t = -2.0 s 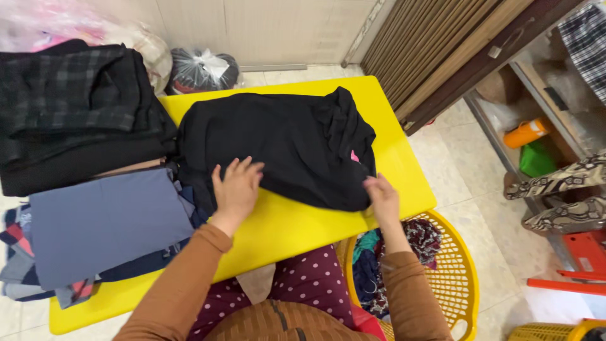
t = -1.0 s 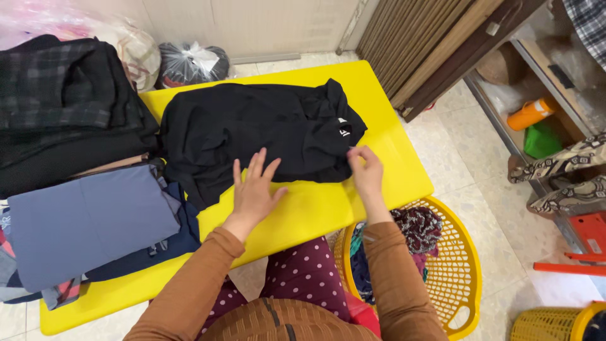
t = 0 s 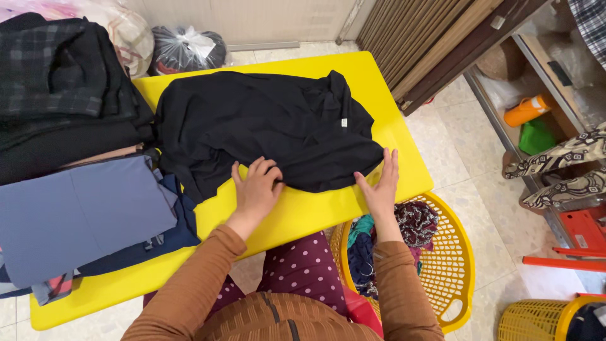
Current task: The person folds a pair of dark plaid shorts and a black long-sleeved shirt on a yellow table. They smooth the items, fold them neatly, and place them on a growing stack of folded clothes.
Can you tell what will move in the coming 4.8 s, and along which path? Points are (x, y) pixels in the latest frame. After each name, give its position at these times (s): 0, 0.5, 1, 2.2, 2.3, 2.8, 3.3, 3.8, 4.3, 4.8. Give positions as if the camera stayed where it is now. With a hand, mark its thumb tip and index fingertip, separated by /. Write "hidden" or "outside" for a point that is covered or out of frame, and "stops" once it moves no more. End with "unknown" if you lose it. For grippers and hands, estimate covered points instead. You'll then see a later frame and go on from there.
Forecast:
black shirt with teddy bear print: (267, 128) (263, 141) (267, 139) (263, 136) (265, 139) (261, 139) (261, 155) (278, 158) (259, 151) (282, 169)
left hand: (282, 185)/(279, 178) (272, 200)/(266, 186) (264, 167)/(238, 134) (277, 194)/(272, 178) (273, 178)/(269, 179) (297, 202)/(301, 173) (287, 156)/(297, 163) (286, 174)/(277, 147) (312, 192)/(304, 178) (282, 167)/(278, 145)
right hand: (357, 176)/(387, 150) (310, 226)/(310, 211) (332, 170)/(336, 151) (350, 184)/(343, 181) (353, 175)/(346, 175) (324, 193)/(322, 189) (333, 169)/(346, 150) (379, 164)/(365, 159) (320, 199)/(327, 190) (378, 178)/(388, 170)

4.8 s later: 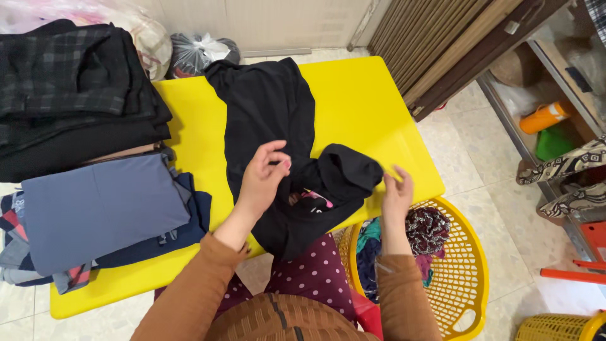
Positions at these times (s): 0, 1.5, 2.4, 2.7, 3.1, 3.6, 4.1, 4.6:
black shirt with teddy bear print: (289, 166) (284, 141) (283, 160) (277, 154) (280, 159) (274, 155) (276, 156) (293, 175)
left hand: (289, 163)/(285, 142) (259, 193)/(235, 154) (252, 157)/(242, 131) (265, 185)/(258, 159) (267, 191)/(257, 167) (222, 131)/(219, 131) (258, 160)/(225, 116) (262, 167)/(243, 136)
right hand: (385, 174)/(395, 165) (360, 123)/(355, 115) (339, 133)/(348, 118) (304, 175)/(311, 147) (297, 191)/(304, 157) (325, 185)/(326, 151) (300, 152)/(303, 139) (340, 137)/(351, 117)

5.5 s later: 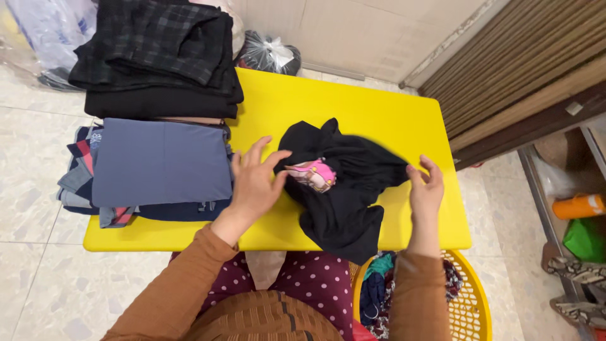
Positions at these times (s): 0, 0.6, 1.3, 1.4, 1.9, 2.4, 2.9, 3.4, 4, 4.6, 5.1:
black shirt with teddy bear print: (343, 185) (341, 181) (332, 181) (336, 183) (329, 182) (345, 181) (347, 186) (342, 185) (294, 161) (330, 164) (326, 179)
left hand: (287, 171)/(287, 154) (298, 141)/(293, 140) (296, 159)/(286, 141) (287, 151)/(280, 144) (281, 142)/(274, 118) (293, 161)/(288, 156) (319, 194)/(309, 167) (304, 210)/(310, 187) (271, 172)/(243, 127) (295, 136)/(279, 84) (304, 179)/(295, 176)
right hand: (414, 164)/(425, 154) (392, 150)/(394, 148) (352, 166)/(353, 158) (394, 164)/(396, 159) (367, 154)/(380, 134) (419, 109)/(415, 109) (375, 182)/(377, 170) (372, 191)/(378, 176) (314, 199)/(320, 178) (405, 168)/(432, 152) (363, 201)/(375, 191)

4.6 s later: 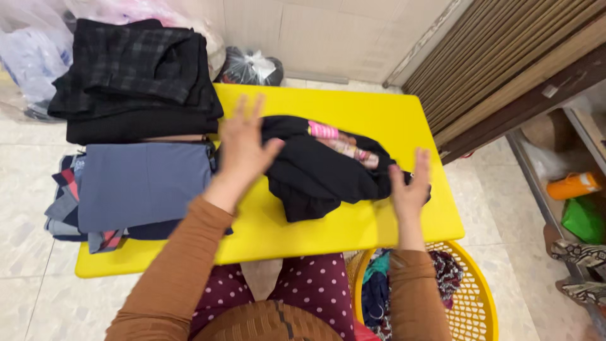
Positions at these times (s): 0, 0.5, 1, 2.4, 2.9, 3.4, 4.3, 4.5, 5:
black shirt with teddy bear print: (317, 169) (314, 183) (325, 185) (320, 186) (320, 187) (324, 187) (319, 179) (318, 180) (342, 189)
left hand: (280, 144)/(259, 94) (292, 185)/(283, 183) (309, 182)/(305, 180) (305, 219)/(306, 177) (297, 194)/(299, 170) (303, 174)/(303, 154) (271, 128)/(264, 113) (297, 181)/(295, 156) (272, 157)/(270, 159)
right hand: (392, 166)/(417, 149) (353, 202)/(365, 191) (392, 140)/(387, 149) (349, 189)/(356, 176) (363, 165)/(369, 161) (364, 182)/(373, 169) (403, 157)/(418, 142) (340, 200)/(350, 178) (446, 180)/(445, 175)

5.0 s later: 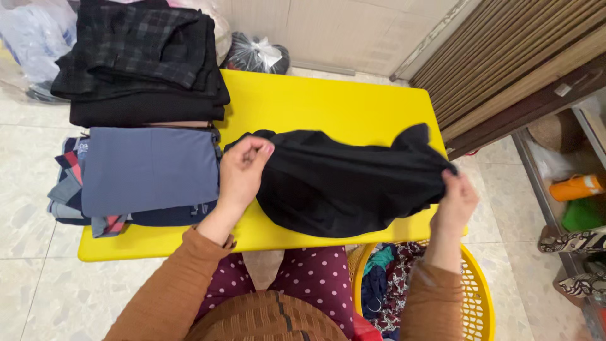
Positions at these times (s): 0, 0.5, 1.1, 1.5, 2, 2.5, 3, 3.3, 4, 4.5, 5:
black shirt with teddy bear print: (341, 182) (326, 149) (323, 149) (350, 176) (330, 160) (344, 180) (334, 174) (330, 176) (339, 190) (347, 182) (332, 140)
left hand: (270, 147)/(268, 149) (298, 184)/(287, 145) (278, 210)/(277, 193) (286, 116)/(279, 117) (287, 172)/(268, 132) (292, 173)/(277, 145) (299, 164)/(297, 133) (289, 178)/(279, 143) (277, 132)/(272, 133) (289, 166)/(279, 151) (229, 103)/(237, 102)
right hand: (446, 175)/(445, 171) (357, 194)/(379, 170) (382, 194)/(381, 187) (456, 150)/(454, 149) (336, 209)/(354, 175) (450, 175)/(444, 171) (368, 179)/(384, 155) (357, 197)/(370, 181) (414, 170)/(414, 162) (327, 217)/(359, 178) (439, 203)/(443, 183)

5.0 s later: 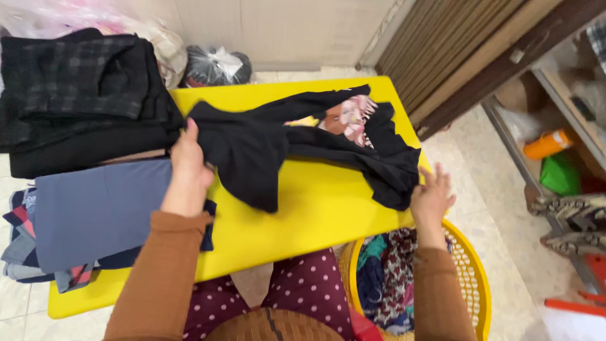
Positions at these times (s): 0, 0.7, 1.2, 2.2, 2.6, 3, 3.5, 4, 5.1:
black shirt with teddy bear print: (303, 142) (307, 171) (307, 170) (310, 190) (302, 167) (307, 167) (312, 168) (300, 179) (301, 154)
left hand: (190, 120)/(200, 117) (206, 164)/(194, 152) (206, 183)/(191, 146) (298, 109)/(297, 97) (215, 69)/(199, 59) (277, 163)/(259, 121) (275, 138)/(264, 117) (243, 107)/(244, 102) (284, 226)/(297, 194)
right hand: (420, 188)/(421, 168) (422, 209)/(425, 206) (438, 196)/(440, 190) (369, 134)/(378, 119) (397, 99)/(408, 87) (409, 147)/(411, 149) (429, 120)/(423, 119) (375, 142)/(378, 130) (380, 211)/(407, 193)

